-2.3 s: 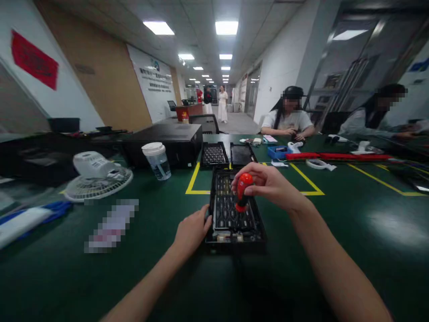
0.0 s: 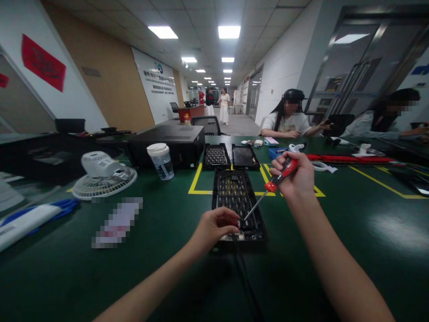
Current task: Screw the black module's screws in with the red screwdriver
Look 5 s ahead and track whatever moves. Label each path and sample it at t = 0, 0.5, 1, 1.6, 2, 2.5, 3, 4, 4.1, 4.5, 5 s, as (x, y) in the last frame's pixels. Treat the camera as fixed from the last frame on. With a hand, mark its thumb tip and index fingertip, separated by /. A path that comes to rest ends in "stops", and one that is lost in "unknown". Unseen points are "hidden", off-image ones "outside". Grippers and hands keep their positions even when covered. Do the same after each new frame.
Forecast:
red and black screwdriver: (273, 185) (267, 191) (269, 194) (270, 194) (271, 194) (270, 194) (268, 195) (267, 190) (266, 190) (254, 187) (228, 187)
small screw: (240, 224) (233, 231) (234, 229) (232, 227) (232, 227) (233, 228) (234, 227) (231, 218) (231, 218) (231, 221) hidden
left hand: (240, 232)/(238, 220) (237, 243)/(232, 225) (236, 238)/(230, 229) (236, 236)/(230, 226) (234, 234)/(228, 227) (234, 232)/(230, 226) (234, 232)/(229, 227) (214, 209)/(218, 207) (212, 206)/(214, 204) (212, 213)/(214, 205) (212, 217)/(213, 207)
right hand: (290, 154)/(289, 157) (291, 160)/(289, 165) (301, 162)/(296, 170) (309, 163)/(304, 172) (318, 167)/(308, 173) (315, 169)/(307, 174) (308, 166)/(301, 174) (301, 156)/(298, 163) (298, 155)/(294, 163) (272, 162)/(263, 164) (229, 171)/(224, 173)

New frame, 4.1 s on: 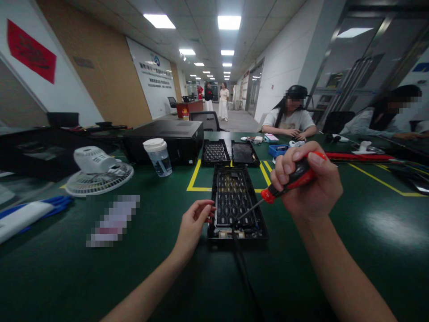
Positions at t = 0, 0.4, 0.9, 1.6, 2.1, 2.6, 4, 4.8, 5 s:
red and black screwdriver: (272, 191) (258, 188) (228, 186) (220, 190) (219, 191) (216, 194) (216, 196) (218, 193) (218, 193)
left hand: (211, 206)/(213, 203) (211, 213)/(213, 204) (211, 217)/(212, 206) stops
right hand: (312, 153)/(307, 162) (279, 160)/(269, 162) (231, 169)/(225, 171) (220, 174)/(215, 176) (218, 175)/(213, 177) (215, 180)/(209, 182) (216, 187)/(205, 184) (214, 188)/(213, 180) (213, 186)/(214, 180)

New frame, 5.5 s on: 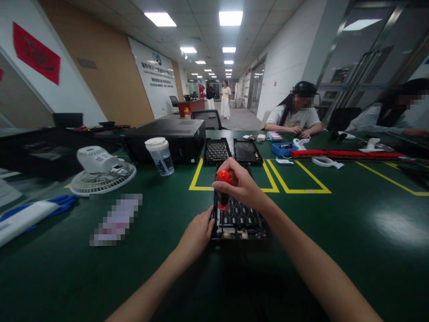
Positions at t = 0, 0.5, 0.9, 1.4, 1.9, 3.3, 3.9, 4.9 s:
right hand: (215, 187)/(221, 178) (210, 188)/(223, 179) (210, 186)/(223, 178) (207, 185)/(221, 175) (207, 184)/(210, 181) (227, 175)/(214, 180) (225, 180)/(218, 180) (225, 184)/(229, 181)

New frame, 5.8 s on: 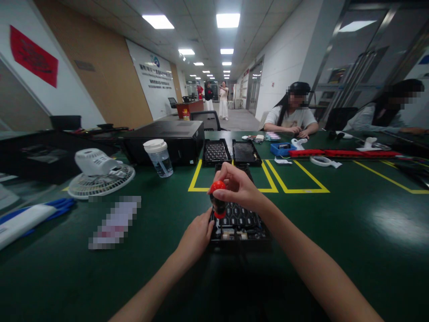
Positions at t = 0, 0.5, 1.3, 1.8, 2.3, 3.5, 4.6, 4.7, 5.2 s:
right hand: (215, 197)/(222, 185) (212, 201)/(221, 184) (209, 206)/(221, 184) (207, 204)/(223, 186) (208, 199)/(202, 183) (226, 174)/(213, 194) (224, 180)/(212, 185) (223, 181)/(212, 185) (222, 184)/(215, 184)

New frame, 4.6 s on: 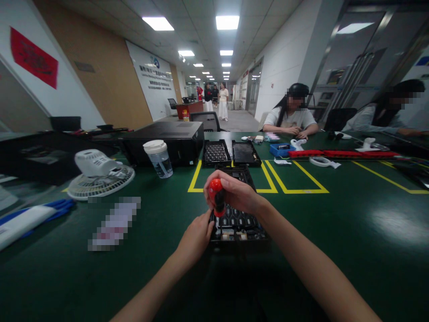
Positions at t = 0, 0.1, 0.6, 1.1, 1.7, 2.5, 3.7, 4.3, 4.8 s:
right hand: (222, 181)/(211, 186) (222, 182)/(211, 186) (221, 184)/(214, 185) (220, 188)/(217, 185) (221, 195)/(221, 184) (217, 206)/(214, 194) (214, 201)/(222, 189) (211, 193)/(222, 185) (212, 191)/(222, 184)

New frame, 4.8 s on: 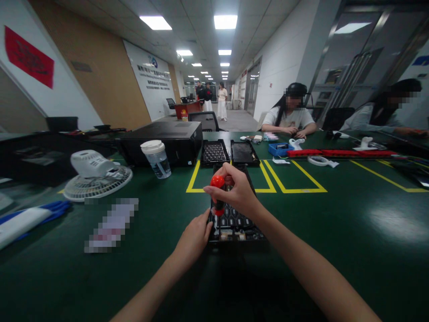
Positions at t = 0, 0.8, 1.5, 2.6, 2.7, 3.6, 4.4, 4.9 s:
right hand: (207, 192)/(218, 185) (209, 189)/(209, 184) (216, 183)/(212, 193) (220, 178)/(209, 188) (220, 179)/(209, 187) (220, 182)/(217, 185) (219, 188)/(220, 187) (217, 192)/(218, 187)

